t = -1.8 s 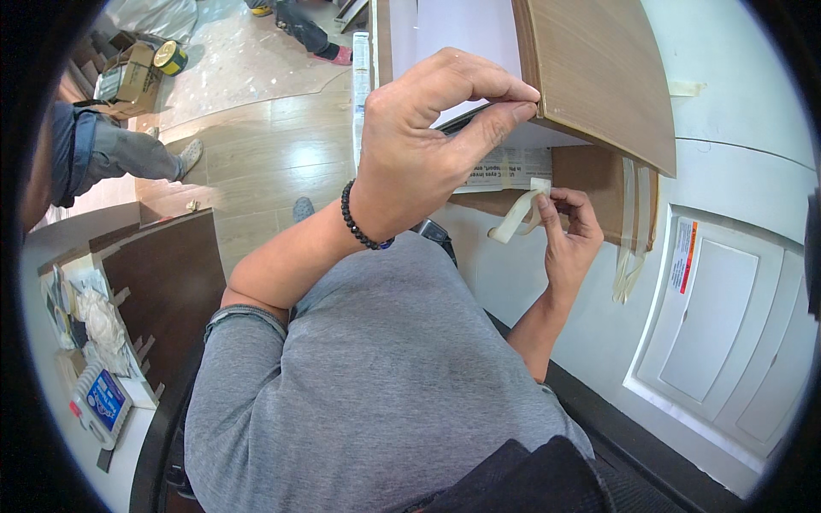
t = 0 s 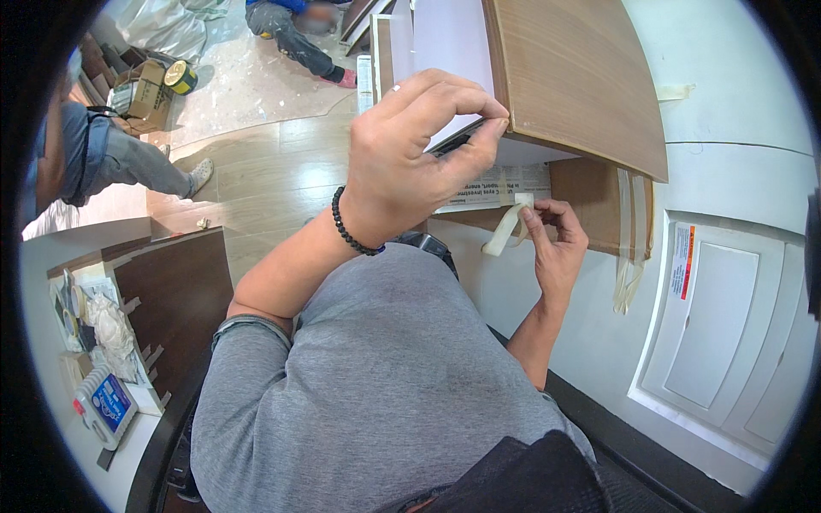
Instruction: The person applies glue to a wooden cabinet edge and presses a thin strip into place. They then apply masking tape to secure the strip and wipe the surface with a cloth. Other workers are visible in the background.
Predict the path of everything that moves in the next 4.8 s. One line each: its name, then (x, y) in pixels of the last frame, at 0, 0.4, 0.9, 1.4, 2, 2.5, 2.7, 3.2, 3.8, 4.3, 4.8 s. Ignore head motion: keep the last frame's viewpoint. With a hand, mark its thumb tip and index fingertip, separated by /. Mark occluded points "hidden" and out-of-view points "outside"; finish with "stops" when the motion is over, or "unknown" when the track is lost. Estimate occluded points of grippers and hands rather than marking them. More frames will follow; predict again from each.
strip of masking tape: (508, 223) (511, 225) (501, 231) (373, 217) (260, 196) (228, 136) (241, 78) (210, 25) (183, 30) (164, 12) hidden
left hand: (488, 125)/(492, 111) (476, 128)/(482, 118) (441, 155)/(447, 145) (359, 191)/(356, 180) (258, 177)/(253, 164) (228, 122)/(229, 103) (241, 68)/(248, 50) (211, 13)/(213, 12) (188, 23)/(187, 24) (163, 4)/(163, 5) (125, 31)/(125, 34)
right hand: (526, 211)/(534, 208) (527, 213)/(535, 209) (516, 218)/(530, 213) (388, 197)/(388, 179) (282, 166)/(281, 155) (245, 114)/(245, 111) (256, 65)/(259, 65) outside (258, 28)/(269, 32) outside outside

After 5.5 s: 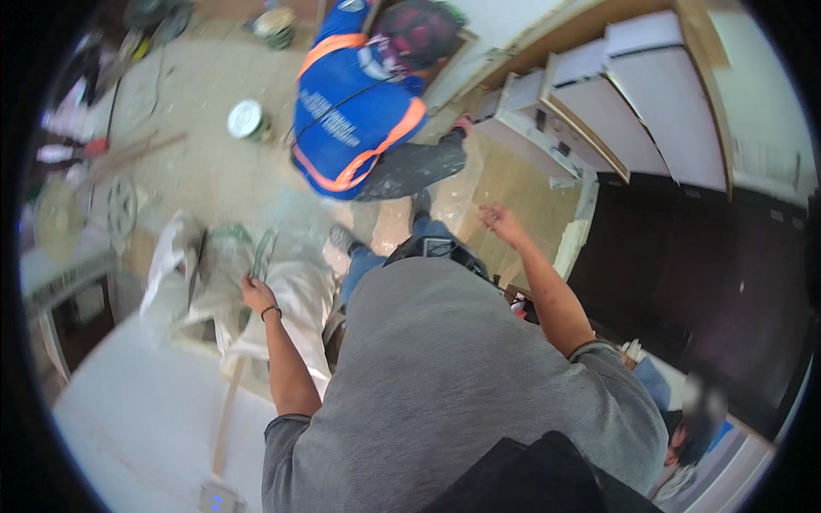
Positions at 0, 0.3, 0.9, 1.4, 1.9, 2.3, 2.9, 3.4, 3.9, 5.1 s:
left hand: (251, 278)/(248, 274) (343, 164)/(343, 158) (417, 193)/(414, 188) (523, 140)/(518, 139) (545, 131)/(543, 134) (560, 198)/(552, 199) (576, 169)/(573, 169) (592, 252)/(587, 254) (746, 238)/(746, 236) (746, 227)/(744, 225)
right hand: (478, 215)/(478, 209) (507, 260)/(504, 259) (535, 260)/(532, 265) (565, 277)/(563, 274) (597, 252)/(595, 247) (627, 231)/(627, 228) (647, 195)/(645, 193) (702, 166)/(700, 164) (755, 212)/(754, 212) (747, 208)/(747, 207)

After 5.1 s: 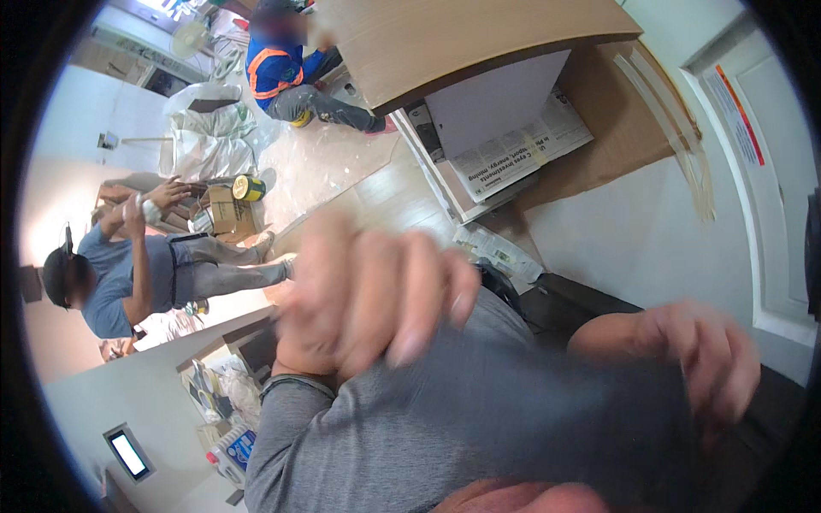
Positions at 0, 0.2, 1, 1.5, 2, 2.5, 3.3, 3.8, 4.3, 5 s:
black face mask with white lining: (552, 410) (575, 255) (466, 241) (574, 116) hidden hidden hidden hidden hidden hidden
stained white cloth: (241, 389) (241, 389) (241, 389) (241, 389) (241, 389) (241, 389) (241, 389) (241, 389) (248, 392) (242, 284)
left hand: (270, 327)/(325, 336) (454, 224)/(467, 223) (474, 210)/(472, 202) (376, 256)/(375, 248) (379, 315)/(377, 315) (392, 291)/(391, 293) (424, 319)/(423, 322) (279, 336)/(277, 337) (243, 383)/(241, 397) (248, 289)/(246, 280)
right hand: (698, 438)/(705, 430) (644, 286)/(642, 277) (467, 233)/(476, 196) (594, 114)/(597, 101) (546, 64)/(550, 50) (568, 122)/(569, 113) (440, 223)/(430, 220) (307, 281)/(302, 275) (297, 292)/(292, 283) (257, 300)/(253, 263)

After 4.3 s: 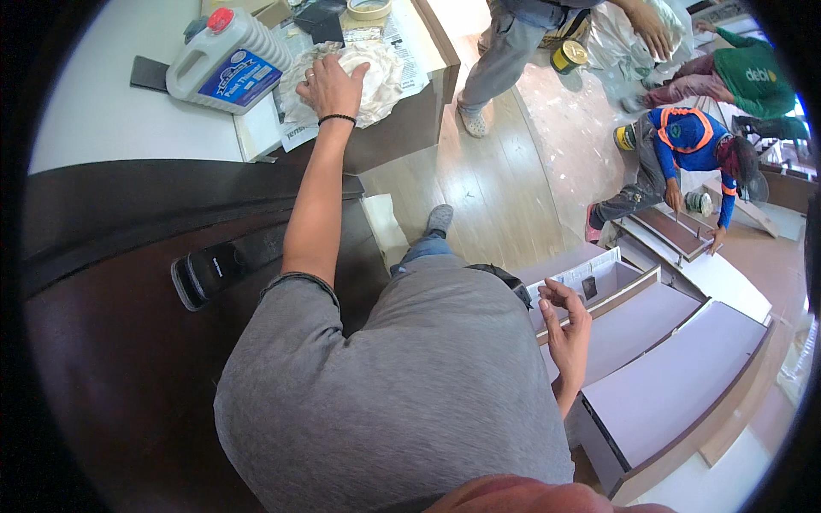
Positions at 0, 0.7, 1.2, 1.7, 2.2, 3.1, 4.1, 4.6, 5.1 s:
stained white cloth: (353, 82) (597, 292) (598, 414) (588, 448) (636, 492) (634, 477) (659, 453) (606, 422) (599, 435)
left hand: (365, 66)/(337, 55) (582, 281)/(585, 254) (572, 409)/(617, 385) (580, 426)/(603, 412) (637, 458)/(651, 475) (626, 456)/(630, 471) (683, 413)/(686, 411) (633, 390)/(635, 396) (631, 392)/(609, 414)
right hand: (543, 301)/(549, 283) (568, 297)/(597, 271) (589, 410)/(598, 383) (556, 443)/(567, 434) (556, 432)/(564, 421) (553, 427)/(562, 418) (557, 425)/(563, 416) (592, 422)/(605, 404) (591, 413)/(609, 413)

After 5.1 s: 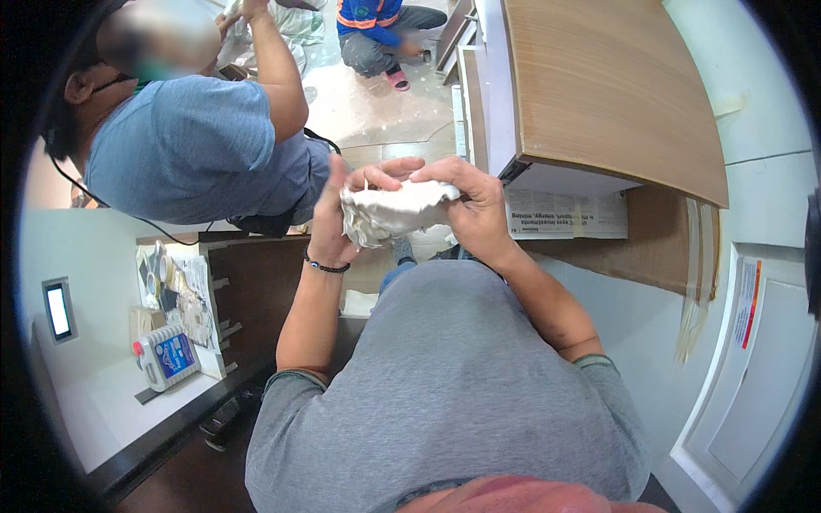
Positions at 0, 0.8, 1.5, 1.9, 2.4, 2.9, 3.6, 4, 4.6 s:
stained white cloth: (395, 209) (433, 186) (511, 77) (547, 110) (527, 111) (502, 64) (506, 99) (512, 111) (508, 59)
left hand: (332, 161)/(401, 180) (427, 207)/(423, 154) (531, 113)/(522, 78) (537, 130)/(538, 89) (518, 132)/(523, 97) (512, 97)/(501, 66) (520, 133)/(511, 93) (520, 142)/(511, 107) (512, 94)/(505, 64)
right hand: (446, 194)/(418, 175) (425, 169)/(433, 149) (472, 240)/(473, 229) (488, 237)/(489, 226) (488, 232)/(488, 223) stops

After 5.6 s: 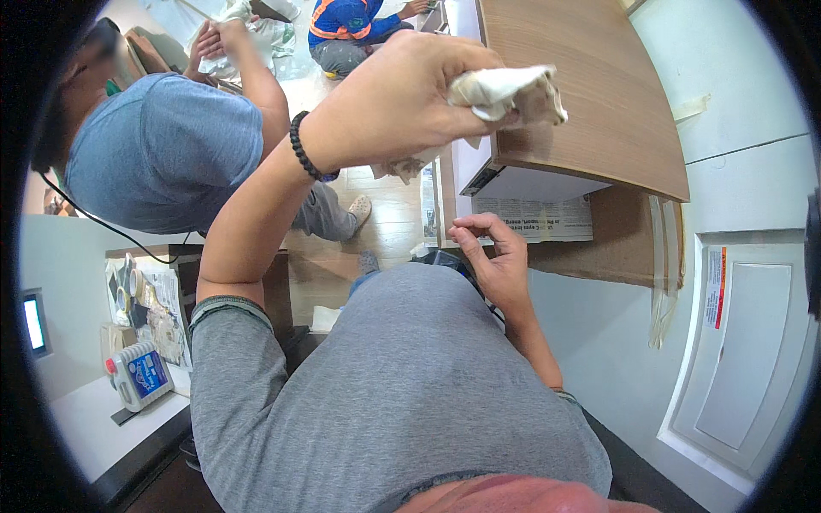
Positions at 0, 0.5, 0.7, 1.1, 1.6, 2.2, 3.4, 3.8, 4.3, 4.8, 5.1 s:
stained white cloth: (503, 96) (462, 88) (413, 38) (612, 25) (668, 151) (662, 121) (168, 87) (319, 276) (273, 325) (158, 301) (169, 291)
left hand: (504, 119)/(502, 92) (483, 117)/(483, 85) (475, 78)/(484, 43) (722, 105)/(705, 68) (701, 197)/(698, 170) (701, 170)/(685, 144) (268, 97)/(219, 28) (320, 271)/(323, 271) (262, 327)/(263, 324) (137, 300)/(135, 313) (168, 340)/(166, 344)
right hand: (458, 234)/(457, 225) (454, 237)/(453, 226) (473, 233)/(472, 221) (546, 237)/(543, 229) (572, 251)/(566, 243) (570, 248)/(563, 242) (536, 240)/(535, 240) (494, 228)/(485, 225) (390, 244)/(385, 238) (330, 251)/(329, 240) (381, 298)/(369, 275)

